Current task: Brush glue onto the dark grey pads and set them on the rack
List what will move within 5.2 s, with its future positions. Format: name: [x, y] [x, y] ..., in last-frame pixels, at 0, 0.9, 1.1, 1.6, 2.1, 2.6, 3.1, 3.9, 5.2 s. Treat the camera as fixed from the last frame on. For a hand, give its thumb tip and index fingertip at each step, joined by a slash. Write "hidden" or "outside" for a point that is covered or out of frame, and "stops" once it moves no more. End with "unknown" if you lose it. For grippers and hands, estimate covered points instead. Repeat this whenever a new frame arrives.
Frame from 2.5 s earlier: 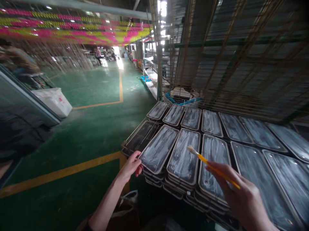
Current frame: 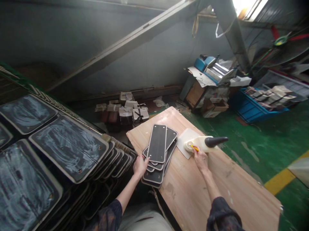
yellow-handled glue brush: [195, 148] [194, 152] [196, 155] [193, 153] [165, 137] [160, 173] [161, 134] [155, 135] [159, 135]
dark grey rectangular pad: [157, 143] [156, 140] [156, 141] [152, 149] [148, 149] [145, 148] [146, 148] [145, 148] [147, 148]
left hand: [148, 157]/[145, 159] [150, 155]/[146, 158] [151, 156]/[146, 158] [150, 165]/[145, 166] [148, 165]/[146, 168] [147, 165]/[146, 168] stops
right hand: [194, 148]/[192, 148] [196, 151]/[199, 154] [199, 153]/[201, 157] [192, 153]/[195, 154] [165, 138]/[162, 137] [161, 174]/[158, 173] [161, 136]/[160, 135] [155, 137]/[154, 136] [159, 137]/[157, 135]

